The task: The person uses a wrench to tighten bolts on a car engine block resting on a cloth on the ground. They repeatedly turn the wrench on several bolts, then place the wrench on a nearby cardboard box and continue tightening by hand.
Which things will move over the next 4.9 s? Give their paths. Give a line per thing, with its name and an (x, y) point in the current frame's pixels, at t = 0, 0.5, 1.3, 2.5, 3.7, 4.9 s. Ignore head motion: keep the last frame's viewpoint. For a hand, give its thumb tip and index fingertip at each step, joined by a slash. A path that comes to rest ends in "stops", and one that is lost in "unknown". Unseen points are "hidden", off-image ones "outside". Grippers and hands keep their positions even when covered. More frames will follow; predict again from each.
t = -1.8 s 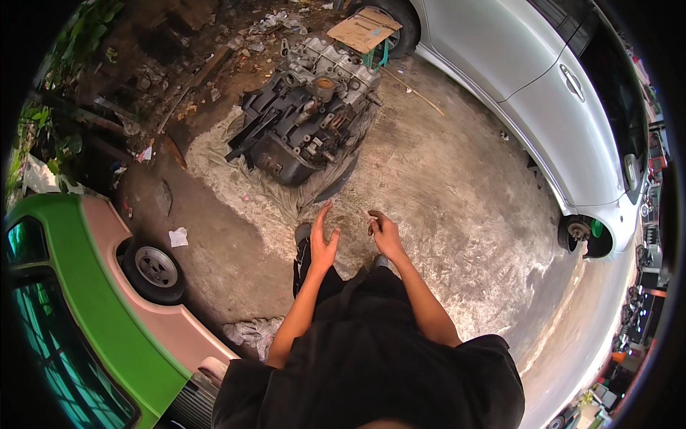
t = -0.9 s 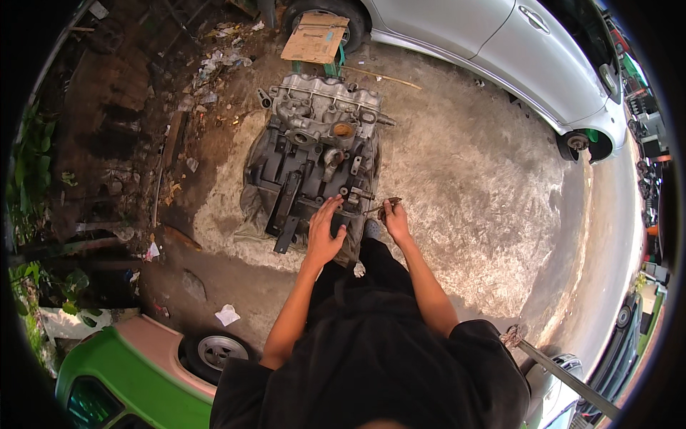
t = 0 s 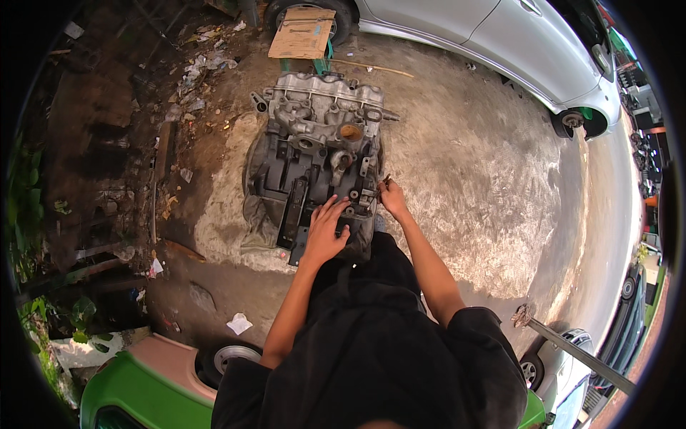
small metal wrench: (385, 182) (379, 180) (383, 225) (391, 194) (382, 181) (396, 200)
left hand: (344, 228)/(348, 202) (336, 230)/(342, 205) (339, 226)/(343, 200) (336, 237)/(341, 216) (341, 232)/(345, 204) (340, 229)/(344, 202)
right hand: (380, 182)/(381, 189) (375, 178)/(377, 184) (380, 227)/(385, 223) (388, 189)/(387, 195) (377, 178)/(380, 184) (393, 198)/(397, 198)

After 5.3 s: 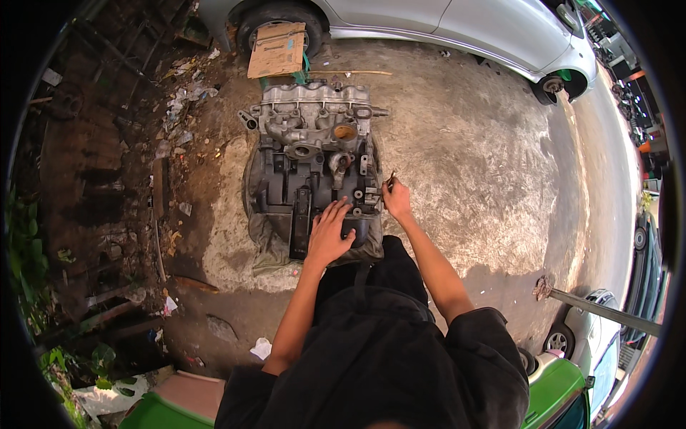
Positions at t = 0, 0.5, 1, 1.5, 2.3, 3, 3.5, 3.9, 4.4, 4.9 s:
small metal wrench: (389, 182) (383, 177) (382, 193) (388, 215) (406, 194) (383, 179) (383, 182) (382, 223) (394, 209) (399, 195)
right hand: (383, 185)/(387, 185) (376, 180)/(381, 181) (375, 194)/(384, 190) (382, 217)/(387, 212) (401, 191)/(400, 196) (376, 179)/(382, 186) (375, 183)/(379, 186) (376, 226)/(381, 217) (392, 209)/(394, 204) (396, 192)/(395, 200)

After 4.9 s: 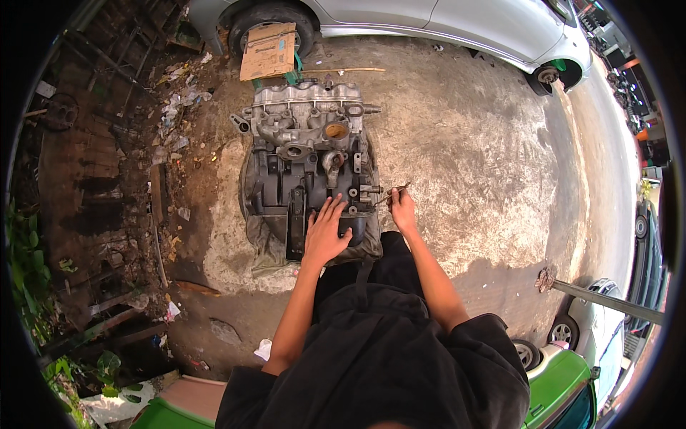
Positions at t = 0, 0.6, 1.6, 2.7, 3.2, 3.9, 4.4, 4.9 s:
small metal wrench: (396, 192) (381, 177) (382, 217) (394, 188) (382, 177) (380, 201) (390, 211) (400, 205)
right hand: (393, 189)/(392, 197) (375, 176)/(378, 186) (375, 218)/(382, 214) (388, 186)/(388, 195) (373, 177)/(377, 186) (372, 202)/(377, 196) (387, 209)/(390, 206) (392, 200)/(391, 203)

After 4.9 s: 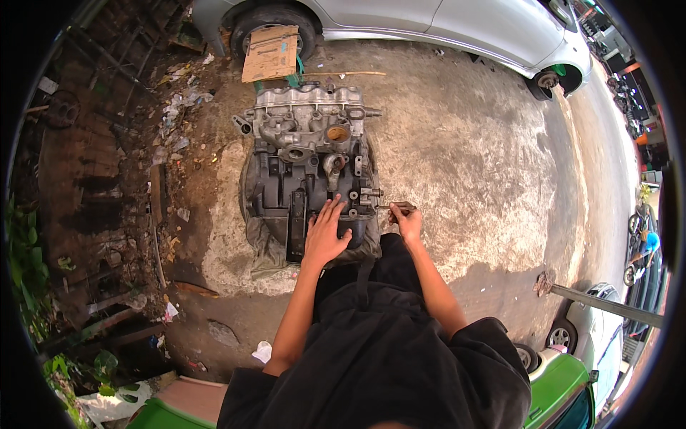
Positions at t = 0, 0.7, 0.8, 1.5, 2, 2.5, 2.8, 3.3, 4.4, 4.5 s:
small metal wrench: (400, 208) (386, 184) (385, 183) (378, 185) (389, 219) (396, 201) (397, 190) (384, 185) stops
right hand: (392, 203)/(391, 206) (380, 180)/(382, 194) (378, 180)/(381, 194) (371, 185)/(377, 189) (382, 218)/(388, 217) (390, 200)/(390, 197) (389, 187)/(389, 197) (377, 184)/(380, 194) (371, 185)/(377, 189) (372, 186)/(378, 188)

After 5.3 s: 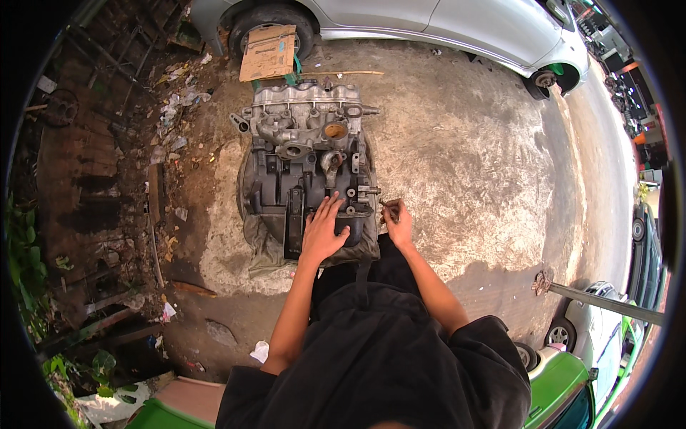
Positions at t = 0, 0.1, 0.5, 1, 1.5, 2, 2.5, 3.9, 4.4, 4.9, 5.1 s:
small metal wrench: (389, 207) (389, 202) (383, 200) (385, 201) (380, 178) (376, 180) (375, 215) (375, 183) (372, 184) (380, 188) (378, 213)
right hand: (386, 208)/(388, 205) (385, 204)/(387, 201) (375, 204)/(376, 204) (377, 200)/(377, 202) (371, 178)/(375, 190) (368, 185)/(375, 185) (371, 218)/(374, 211) (371, 178)/(376, 188) (367, 180)/(372, 187) (372, 191)/(378, 191) (371, 212)/(377, 210)

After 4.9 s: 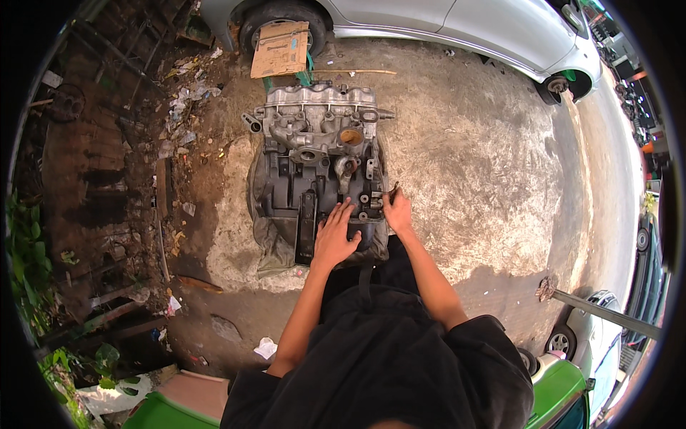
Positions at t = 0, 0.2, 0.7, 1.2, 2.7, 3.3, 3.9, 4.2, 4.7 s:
small metal wrench: (392, 193) (389, 218) (403, 217) (405, 200) (390, 216) (403, 209) (389, 210) (389, 209) (401, 208)
right hand: (384, 195)/(390, 196) (383, 217)/(388, 215) (396, 215)/(399, 212) (399, 193)/(399, 204) (382, 216)/(387, 216) (399, 209)/(399, 207) (379, 210)/(382, 209) (379, 209)/(381, 208) (391, 208)/(392, 208)

